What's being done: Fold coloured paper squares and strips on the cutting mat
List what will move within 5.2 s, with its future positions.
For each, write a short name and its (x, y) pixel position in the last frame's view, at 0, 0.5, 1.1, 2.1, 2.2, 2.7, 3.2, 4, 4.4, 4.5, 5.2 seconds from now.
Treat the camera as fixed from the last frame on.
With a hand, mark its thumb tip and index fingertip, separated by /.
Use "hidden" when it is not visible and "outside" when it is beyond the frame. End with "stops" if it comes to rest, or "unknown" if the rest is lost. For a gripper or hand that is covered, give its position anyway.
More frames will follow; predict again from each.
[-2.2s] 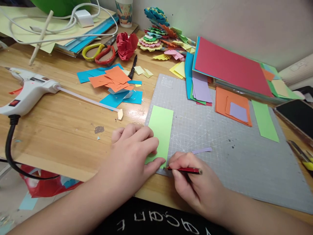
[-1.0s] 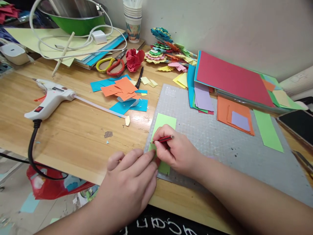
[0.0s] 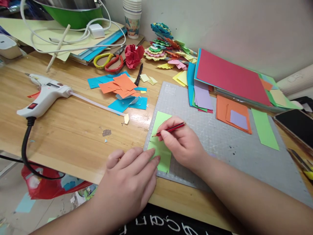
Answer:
light green paper rectangle: (159, 144) (161, 143) (183, 144) (202, 126) (202, 127) (201, 127) (206, 140) (204, 144) (219, 137) (220, 138) (207, 142)
red pen: (170, 129) (177, 110) (241, 110) (288, 131) stops
thin purple paper strip: (209, 155) (209, 155) (209, 155) (209, 155) (209, 155) (202, 156) (203, 118) (165, 111) stops
left hand: (155, 169)/(161, 161) (151, 175)/(156, 171) (159, 167)/(158, 147) (202, 141)/(201, 143) (201, 140)/(199, 142) (201, 141)/(200, 143) (222, 169)/(213, 168) (203, 139)/(203, 135) (216, 140)/(219, 136) (223, 157)/(240, 156) (205, 142)/(203, 142)
right hand: (161, 132)/(160, 136) (169, 113)/(174, 108) (217, 121)/(225, 110) (224, 146)/(224, 142) (214, 157)/(216, 152) (216, 161)/(211, 164) (211, 125)/(212, 123) (223, 140)/(214, 138) (222, 138)/(214, 133) (223, 138)/(213, 130) (226, 143)/(211, 138)

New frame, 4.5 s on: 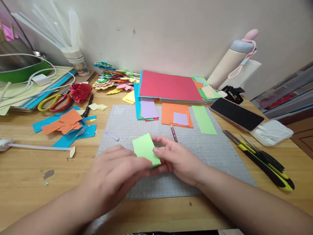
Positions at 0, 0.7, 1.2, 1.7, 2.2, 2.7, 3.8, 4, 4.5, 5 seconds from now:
left hand: (142, 168)/(148, 164) (146, 154)/(145, 154) (151, 161)/(151, 160) (147, 164)/(153, 164) (148, 165)/(155, 166) (145, 165)/(157, 167) stops
right hand: (153, 148)/(150, 142) (164, 148)/(151, 148) (156, 157)/(150, 158) (161, 151)/(150, 152) (161, 154)/(151, 154) (164, 150)/(150, 150) (169, 147)/(149, 144) (170, 149)/(150, 148) stops

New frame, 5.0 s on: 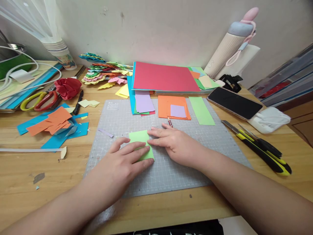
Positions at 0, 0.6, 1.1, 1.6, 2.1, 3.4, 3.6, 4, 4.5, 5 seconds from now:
light green paper rectangle: (142, 140) (141, 140) (141, 139) (141, 139) (142, 140) (140, 144) (140, 143) (143, 143) (144, 145) (144, 148)
left hand: (142, 163)/(154, 162) (142, 163)/(154, 161) (141, 163)/(154, 161) (142, 163)/(153, 162) (142, 163)/(153, 162) (144, 171)/(154, 167) (146, 170)/(153, 167) (147, 160)/(151, 161) (147, 158)/(151, 152) (145, 144)/(139, 144)
right hand: (166, 143)/(146, 143) (167, 142)/(147, 140) (167, 142)/(146, 141) (166, 142)/(147, 141) (167, 142)/(148, 143) (161, 144)/(149, 149) (159, 145)/(149, 149) (161, 144)/(150, 149) (163, 141)/(146, 142) (163, 141)/(147, 143)

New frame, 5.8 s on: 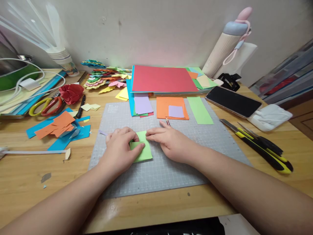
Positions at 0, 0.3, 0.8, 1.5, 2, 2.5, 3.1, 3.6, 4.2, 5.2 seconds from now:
light green paper rectangle: (143, 148) (143, 147) (143, 148) (144, 148) (140, 143) (140, 143) (140, 141) (140, 144) (133, 143) (138, 144)
left hand: (142, 143)/(137, 145) (143, 144)/(137, 146) (143, 144)/(137, 145) (143, 143)/(137, 146) (139, 162)/(149, 162) (135, 169)/(152, 163) (141, 161)/(148, 151) (140, 140)/(135, 146) (132, 136)/(128, 143) (138, 144)/(137, 138)
right hand: (162, 140)/(145, 143) (162, 140)/(145, 142) (161, 140)/(146, 145) (161, 141)/(146, 146) (161, 142)/(149, 148) (160, 143)/(149, 148) (160, 142)/(148, 147) (158, 133)/(149, 133) (142, 150)/(147, 148) (158, 142)/(141, 140)

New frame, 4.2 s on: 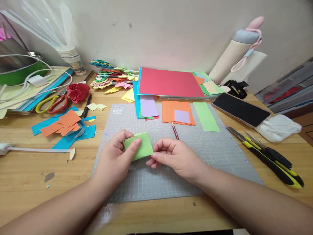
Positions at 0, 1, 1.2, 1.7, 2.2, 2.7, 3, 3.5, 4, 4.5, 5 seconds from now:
light green paper rectangle: (140, 147) (144, 147) (146, 145) (143, 143) (144, 147) (143, 146) (143, 145) (144, 144) (143, 143) (143, 145) (142, 145)
left hand: (140, 140)/(135, 146) (144, 147)/(143, 141) (146, 152)/(146, 152) (144, 163)/(151, 159) (145, 164)/(154, 162) (144, 164)/(153, 163) (147, 164)/(153, 163) (147, 163)/(154, 158) (148, 163)/(155, 155) (144, 164)/(154, 162) (142, 179)/(155, 169)
right hand: (150, 155)/(155, 153) (164, 147)/(147, 143) (164, 147)/(147, 143) (163, 150)/(147, 148) (164, 150)/(147, 141) (163, 150)/(147, 148) (164, 149)/(148, 147) (166, 146)/(148, 141) (166, 146)/(148, 142) (164, 149)/(149, 149) (163, 150)/(149, 150)

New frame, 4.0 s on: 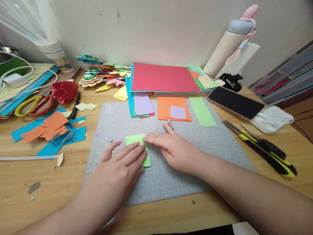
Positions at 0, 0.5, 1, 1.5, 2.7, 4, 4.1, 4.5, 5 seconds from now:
light green paper rectangle: (138, 143) (138, 145) (137, 146) (137, 146) (137, 152) (138, 154) (138, 150) (136, 147) (140, 166)
left hand: (143, 165)/(151, 156) (140, 166)/(151, 163) (138, 182)/(152, 170) (138, 181)/(151, 169) (149, 199)/(151, 185) (136, 172)/(136, 165) (139, 169)/(138, 167) (138, 161)/(137, 167) (135, 178)/(145, 177)
right hand: (163, 145)/(143, 142) (160, 149)/(144, 150) (160, 149)/(145, 150) (158, 149)/(145, 151) (157, 152)/(145, 152) (150, 154)/(147, 156) (151, 153)/(146, 155) (148, 166)/(145, 163) (152, 182)/(146, 183)

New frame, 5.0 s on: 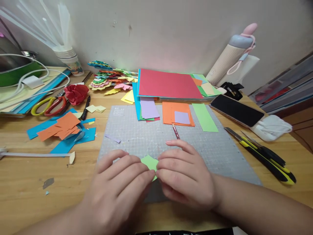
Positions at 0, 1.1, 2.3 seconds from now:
light green paper rectangle: (150, 165) (157, 202) (155, 202)
left hand: (147, 176)/(156, 176) (150, 176)/(148, 185) (152, 177)/(149, 187)
right hand: (161, 180)/(156, 181) (156, 180)/(162, 183) (160, 178)/(161, 184)

